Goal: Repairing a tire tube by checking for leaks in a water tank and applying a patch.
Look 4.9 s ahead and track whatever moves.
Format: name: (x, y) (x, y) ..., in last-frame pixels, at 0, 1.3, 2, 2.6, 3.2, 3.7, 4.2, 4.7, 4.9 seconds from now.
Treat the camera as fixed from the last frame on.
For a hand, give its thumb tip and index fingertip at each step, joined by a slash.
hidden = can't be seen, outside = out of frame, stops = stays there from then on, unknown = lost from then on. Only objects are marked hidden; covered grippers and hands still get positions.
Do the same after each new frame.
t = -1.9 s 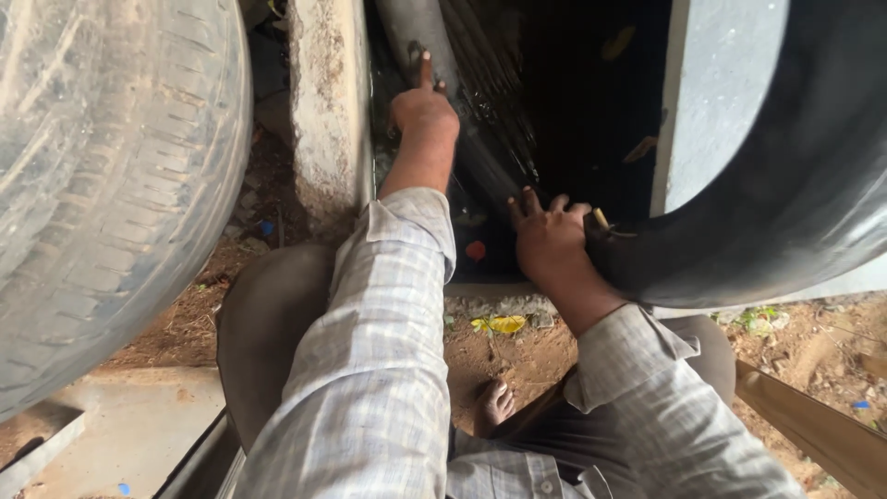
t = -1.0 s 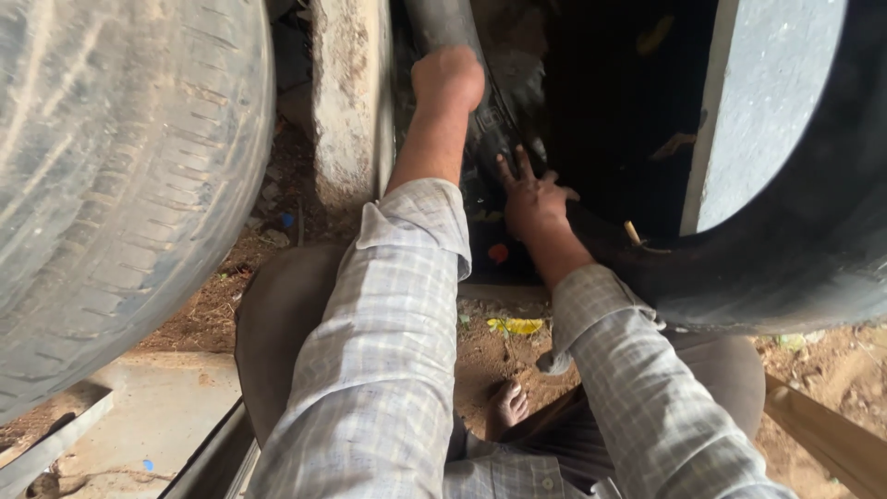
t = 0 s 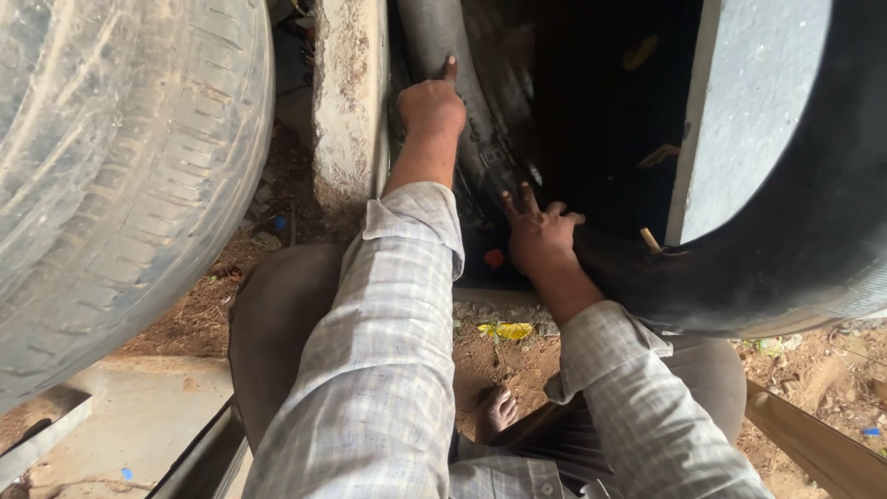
black inflated inner tube: (811, 236) (786, 238) (778, 240) (778, 237) (780, 238) (776, 238) (780, 241) (788, 236) (791, 238)
left hand: (446, 102)/(450, 52) (462, 72)/(465, 101) (523, 160)/(506, 142) (558, 168)/(492, 147) (547, 135)/(462, 142) (557, 129)/(472, 161) (524, 111)/(457, 92) (526, 132)/(488, 104) (495, 120)/(471, 81)
right hand: (505, 248)/(507, 191) (508, 227)/(503, 187) (508, 229)/(500, 193) (500, 233)/(519, 203) (507, 241)/(522, 211) (506, 245)/(524, 216) (506, 242)/(507, 195) stops

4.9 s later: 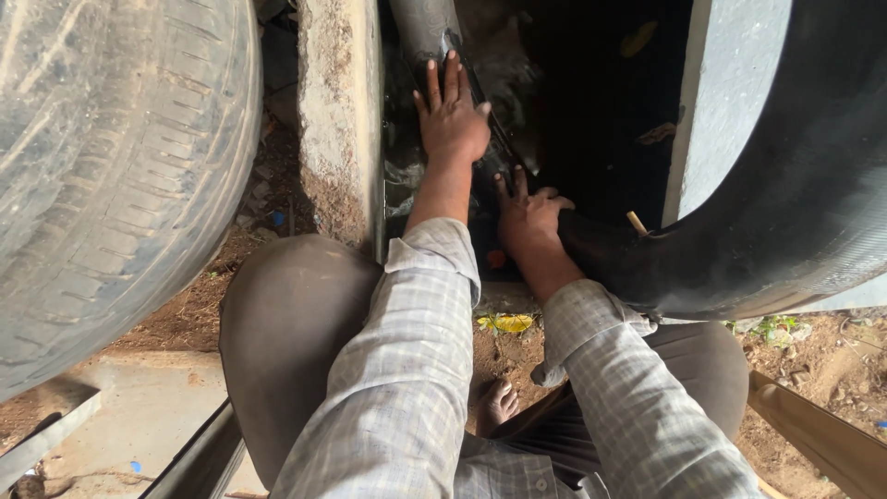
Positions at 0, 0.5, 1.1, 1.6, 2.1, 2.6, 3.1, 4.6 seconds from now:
black inflated inner tube: (783, 215) (791, 217) (804, 208) (800, 211) (789, 222) (773, 227) (768, 231) (780, 218)
left hand: (482, 104)/(458, 65) (449, 128)/(460, 73) (482, 151)/(487, 120) (497, 151)/(489, 123) (422, 121)/(422, 120) (411, 58)/(424, 56) (399, 114)/(413, 128) (499, 146)/(499, 129)
right hand: (499, 230)/(498, 175) (500, 247)/(501, 180) (547, 244)/(543, 214) (505, 214)/(498, 175) (510, 209)/(498, 170) (505, 215)/(496, 173) (505, 216)/(496, 175) (501, 224)/(502, 193)

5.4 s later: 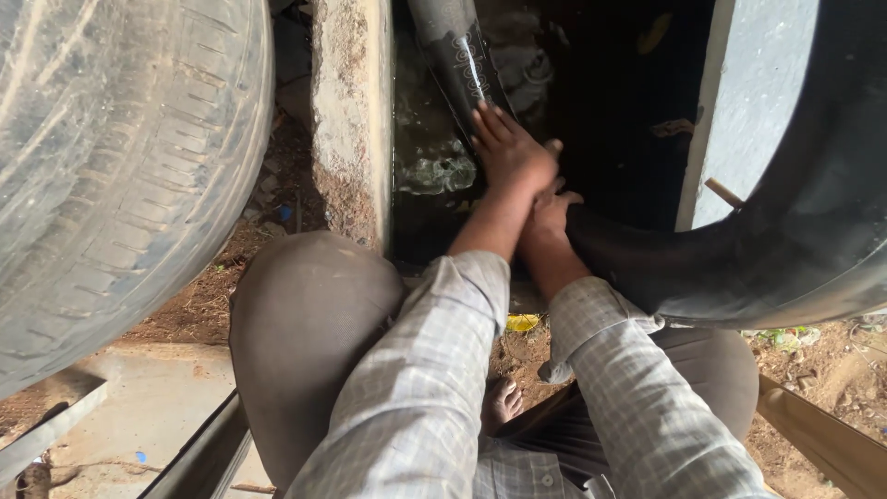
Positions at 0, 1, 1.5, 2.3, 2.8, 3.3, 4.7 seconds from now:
black inflated inner tube: (804, 229) (794, 229) (783, 232) (806, 230) (831, 223) (828, 223) (833, 216)
left hand: (556, 141)/(492, 110) (591, 138)/(512, 127) (475, 39)/(475, 22) (438, 86)/(463, 44) (448, 128)/(473, 69) (447, 119)/(451, 101) (435, 90)/(448, 34)
right hand: (504, 215)/(515, 181) (530, 214)/(524, 172) (513, 208)/(506, 165) (505, 244)/(504, 169) (544, 244)/(529, 200) (507, 231)/(503, 169) (507, 248)/(506, 178)

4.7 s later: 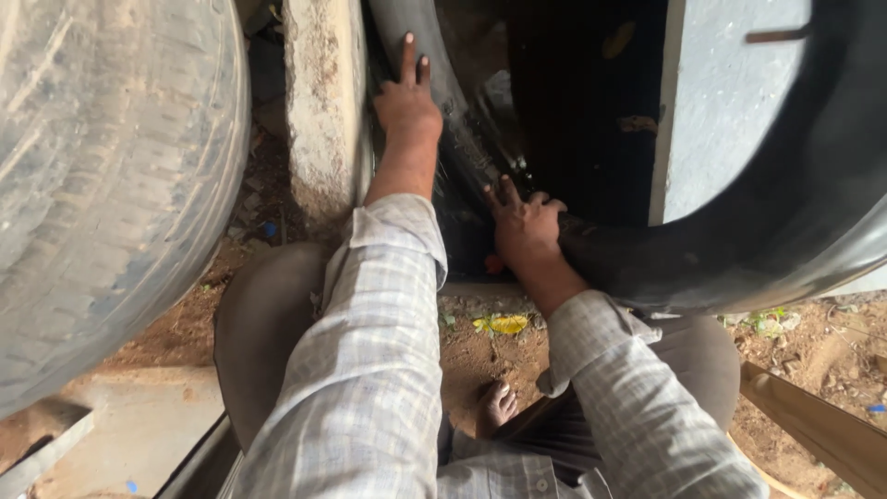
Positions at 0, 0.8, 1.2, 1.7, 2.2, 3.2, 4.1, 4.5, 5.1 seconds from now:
black inflated inner tube: (797, 208) (797, 213) (777, 212) (785, 223) (780, 218) (790, 208) (803, 129) (793, 128) (795, 118)
left hand: (413, 107)/(422, 52) (430, 163)/(440, 97) (433, 127)/(439, 102) (441, 87)/(442, 97) (495, 149)/(479, 115) (527, 144)/(451, 156) (522, 155)/(502, 147) (449, 82)/(442, 32) (504, 156)/(486, 120)
right hand: (492, 257)/(487, 188) (503, 235)/(490, 185) (497, 227)/(488, 182) (498, 226)/(490, 183) (497, 227)/(492, 192) (494, 246)/(506, 206) (491, 226)/(500, 196) (497, 220)/(489, 178) (498, 221)/(496, 188)

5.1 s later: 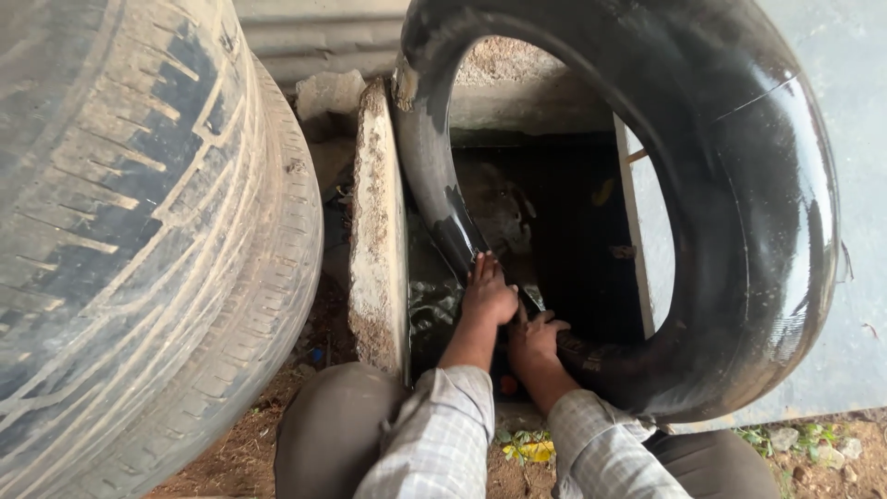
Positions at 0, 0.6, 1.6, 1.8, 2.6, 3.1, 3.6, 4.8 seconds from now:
black inflated inner tube: (751, 249) (757, 259) (755, 267) (753, 271) (760, 273) (764, 271) (769, 274) (766, 278)
left hand: (514, 287)/(497, 259) (444, 255)/(447, 272) (444, 255)/(451, 285) (482, 235)/(486, 265) (434, 239)/(449, 203) (433, 239)/(443, 205) (432, 253)/(445, 212) (446, 228)/(455, 198)
right hand: (515, 344)/(512, 314) (517, 341)/(507, 307) (512, 344)/(505, 307) (504, 351)/(506, 309) (500, 353)/(504, 309) (512, 343)/(504, 307) (516, 356)/(510, 312) (520, 338)/(507, 294)

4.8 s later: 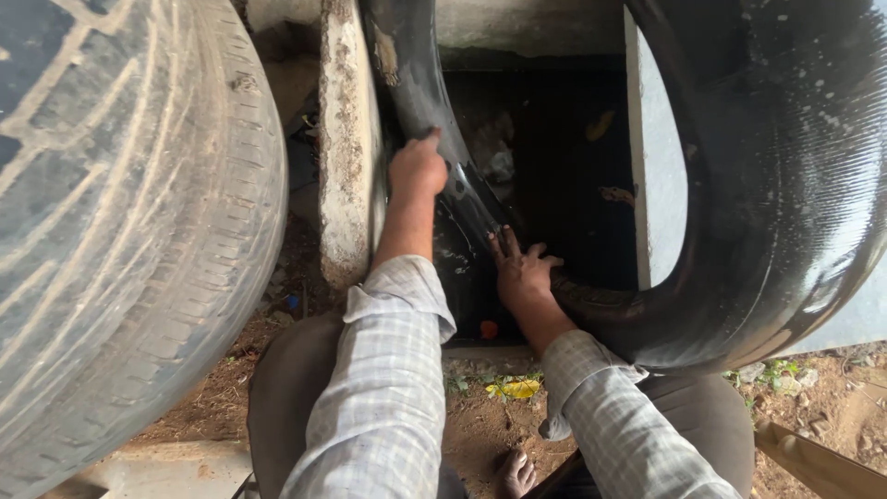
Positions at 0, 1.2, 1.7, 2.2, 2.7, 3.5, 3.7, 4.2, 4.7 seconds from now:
left hand: (428, 161)/(437, 127) (428, 202)/(439, 156) (439, 193)/(443, 157) (428, 174)/(433, 185) (493, 194)/(464, 162) (481, 224)/(480, 185) (485, 242)/(484, 208) (488, 240)/(467, 208) (485, 242)/(450, 214)

